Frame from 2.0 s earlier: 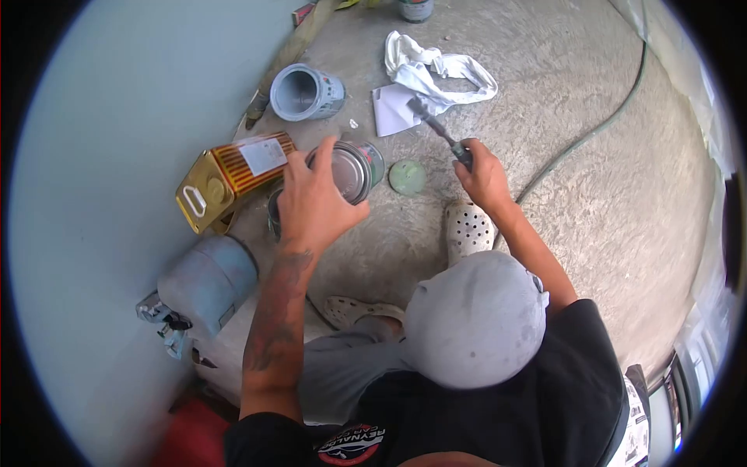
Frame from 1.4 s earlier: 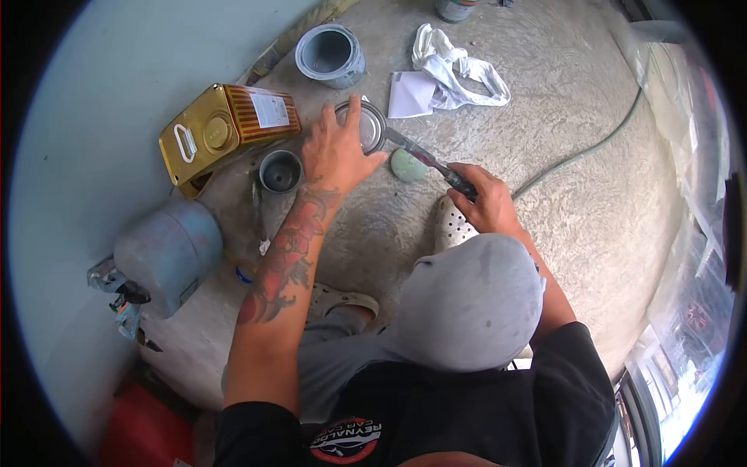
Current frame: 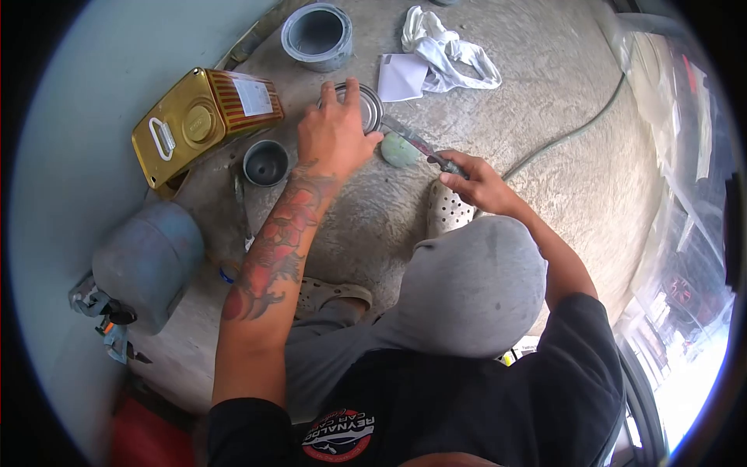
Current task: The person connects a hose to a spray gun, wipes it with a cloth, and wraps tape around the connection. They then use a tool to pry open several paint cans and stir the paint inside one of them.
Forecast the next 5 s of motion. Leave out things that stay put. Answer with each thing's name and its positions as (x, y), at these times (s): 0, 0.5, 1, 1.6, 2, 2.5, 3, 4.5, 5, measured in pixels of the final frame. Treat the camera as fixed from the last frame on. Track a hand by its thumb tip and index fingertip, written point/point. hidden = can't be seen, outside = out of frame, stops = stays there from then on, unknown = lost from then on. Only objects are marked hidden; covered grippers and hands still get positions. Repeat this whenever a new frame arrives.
dark-handled putty knife: (425, 148) (431, 149) (431, 143) (430, 134) (426, 138) (431, 140) (423, 155) outside (475, 74)
large metal paint can lid: (354, 110) (354, 107) (358, 99) (357, 99) (360, 99) (364, 95) (360, 98) hidden (370, 151)
slim green labelled can: (444, 1) (444, 1) hidden hidden hidden hidden hidden hidden (450, 120)
left hand: (373, 131)/(350, 78) (365, 130)/(364, 70) (356, 124)/(384, 72) (356, 128)/(382, 75) (365, 122)/(376, 68) (376, 120)/(379, 66) (365, 126)/(376, 65) (461, 113)/(448, 89) (476, 140)/(468, 80)
right hand: (440, 174)/(436, 160) (447, 182)/(449, 151) (447, 174)/(448, 144) (452, 167)/(448, 138) (441, 177)/(441, 147) (440, 178)/(438, 153) (432, 188)/(424, 161) outside (482, 129)/(504, 97)

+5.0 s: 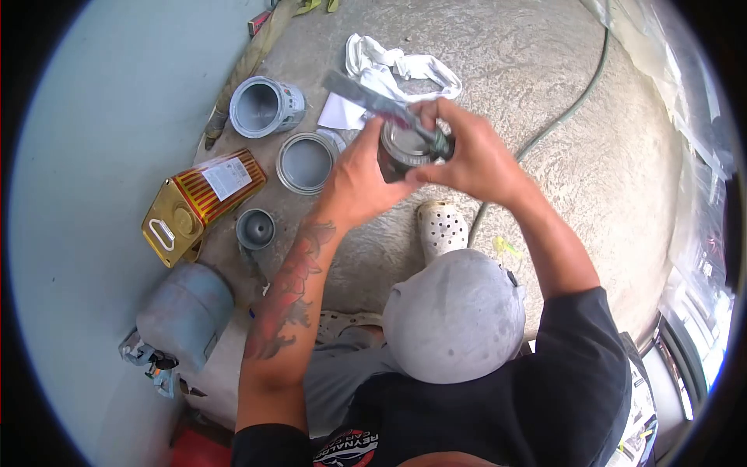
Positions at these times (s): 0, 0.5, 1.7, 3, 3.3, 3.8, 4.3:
dark-handled putty knife: (391, 112) (482, 169) (459, 203) (469, 198) (470, 197) (514, 153) (368, 293)
slim green labelled can: (409, 149) (414, 165) (414, 157) (424, 152) (424, 153) (362, 155) (252, 234)
small silver can lid: (411, 138) (415, 163) (416, 155) (425, 150) (425, 151) (340, 108) (220, 187)
left hand: (417, 179)/(394, 116) (417, 184)/(398, 124) (419, 177)/(417, 132) (425, 170)/(440, 125) (426, 169)/(429, 119) (367, 145)/(353, 97) (259, 235)/(219, 153)
right hand: (414, 169)/(429, 127) (478, 199)/(492, 182) (461, 232)/(469, 216) (479, 228)/(483, 206) (479, 230)/(484, 205) (515, 219)/(524, 174) (448, 355)/(403, 316)

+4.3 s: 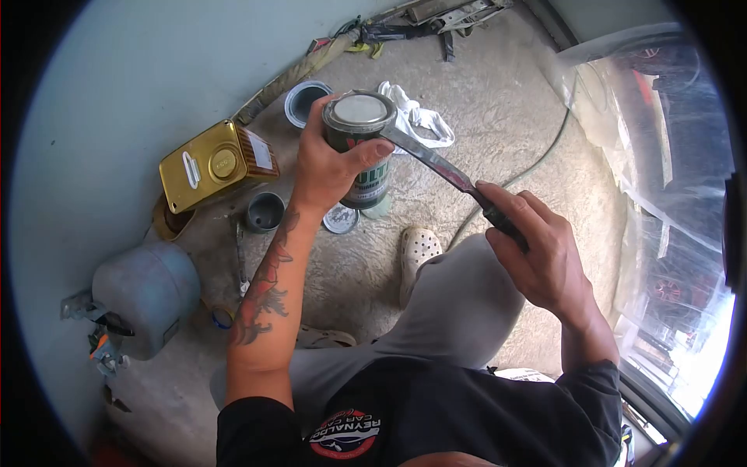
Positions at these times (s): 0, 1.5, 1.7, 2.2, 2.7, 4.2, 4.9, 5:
dark-handled putty knife: (459, 181) (450, 187) (447, 188) (434, 177) (579, 183) (441, 189) (483, 205) (483, 203)
slim green labelled can: (362, 152) (347, 139) (346, 146) (372, 154) (362, 155) (346, 116) (395, 148) (416, 159)
small silver can lid: (360, 110) (348, 115) (348, 118) (380, 141) (364, 129) (355, 92) (403, 127) (421, 147)
left hand: (392, 140)/(353, 96) (381, 150)/(345, 101) (380, 164)/(352, 109) (388, 171)/(366, 116) (392, 173)/(353, 118) (374, 128)/(320, 72) (426, 174)/(376, 111) (438, 184)/(404, 131)
right hand: (499, 232)/(486, 182) (486, 243)/(468, 193) (482, 242)/(463, 193) (459, 222)/(450, 172) (561, 227)/(574, 187) (455, 244)/(456, 187) (504, 247)/(507, 215) (502, 235)/(502, 215)

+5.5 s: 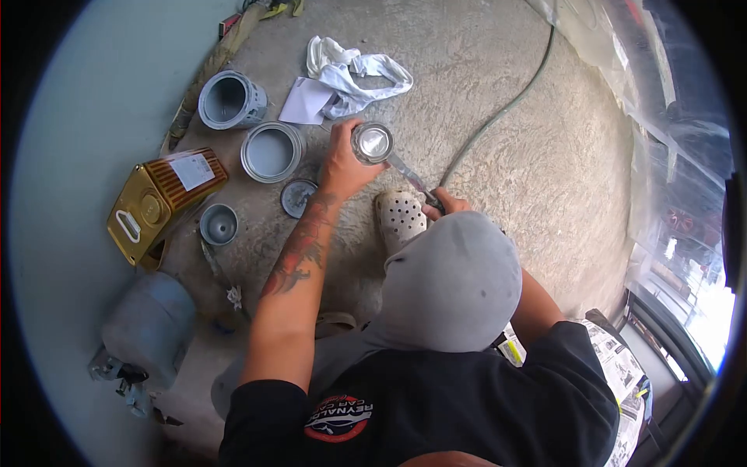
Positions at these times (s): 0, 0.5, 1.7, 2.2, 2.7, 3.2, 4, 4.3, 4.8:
right hand: (421, 208)/(435, 202) (435, 203)/(442, 195) (427, 201)/(433, 188) (421, 232)/(428, 222) (438, 213)/(442, 208) (444, 205)/(446, 195) (440, 203)/(443, 192) (430, 213)/(434, 208) (428, 226)/(432, 222)

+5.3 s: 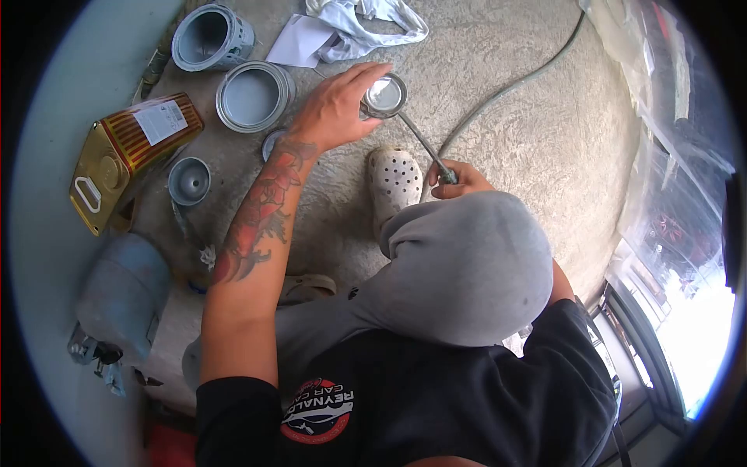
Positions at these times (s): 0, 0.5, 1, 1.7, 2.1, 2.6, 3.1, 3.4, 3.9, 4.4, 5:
dark-handled putty knife: (428, 148) (432, 138) (439, 136) (429, 138) (425, 139) (445, 119) (424, 91) (417, 84) (417, 84) (435, 96) (308, 63)
slim green labelled can: (383, 97) (387, 84) (388, 85) (388, 84) (386, 85) (380, 80) (380, 80) (365, 93) (368, 94) (374, 88) (374, 88)
small silver can lid: (384, 93) (389, 82) (390, 84) (389, 85) (387, 86) (349, 82) (351, 95) (334, 110) (337, 188) (328, 186) (328, 186)
left hand: (380, 119)/(389, 62) (392, 104)/(378, 53) (389, 106)/(387, 54) (386, 107)/(386, 55) (389, 108)/(378, 58) (372, 106)/(351, 53) (372, 119)/(345, 64) (351, 128)/(322, 84) (337, 184)/(338, 189) (269, 248)/(260, 227) (240, 312)/(228, 281)
right hand: (436, 192)/(435, 186) (442, 174)/(445, 161) (451, 166)/(453, 156) (439, 163)/(441, 155) (430, 179)/(425, 172) (438, 150)/(440, 144) (424, 119)/(436, 82) (367, 117)/(386, 58) (375, 115)/(395, 60) (432, 120)/(450, 109) (355, 68)/(360, 23)

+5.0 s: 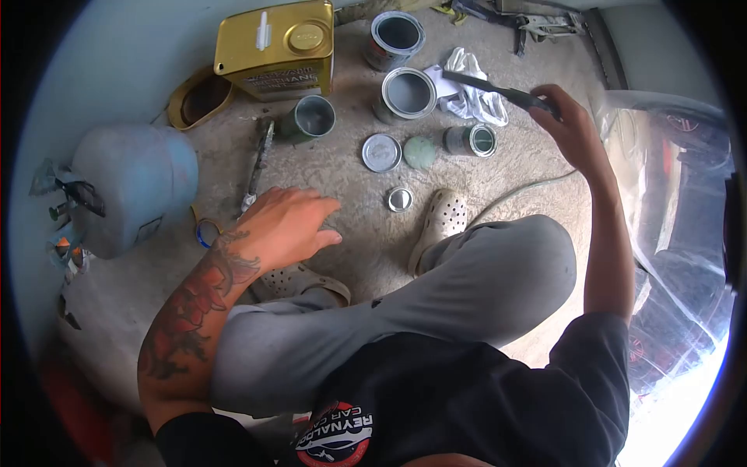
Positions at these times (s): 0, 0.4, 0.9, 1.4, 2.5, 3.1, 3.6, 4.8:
dark-handled putty knife: (502, 92) (440, 78) (426, 88) (418, 90) (408, 95) (402, 90) (416, 76) (415, 98)
left hand: (329, 234)/(330, 202) (302, 237)/(302, 200) (302, 240)/(299, 205) unknown
right hand: (533, 105)/(536, 91) (451, 73)/(454, 60) (428, 88)/(427, 75) (424, 89)/(424, 79) (409, 92)/(404, 80) (410, 94)/(405, 83) (413, 82)/(419, 75) (419, 95)/(420, 91)

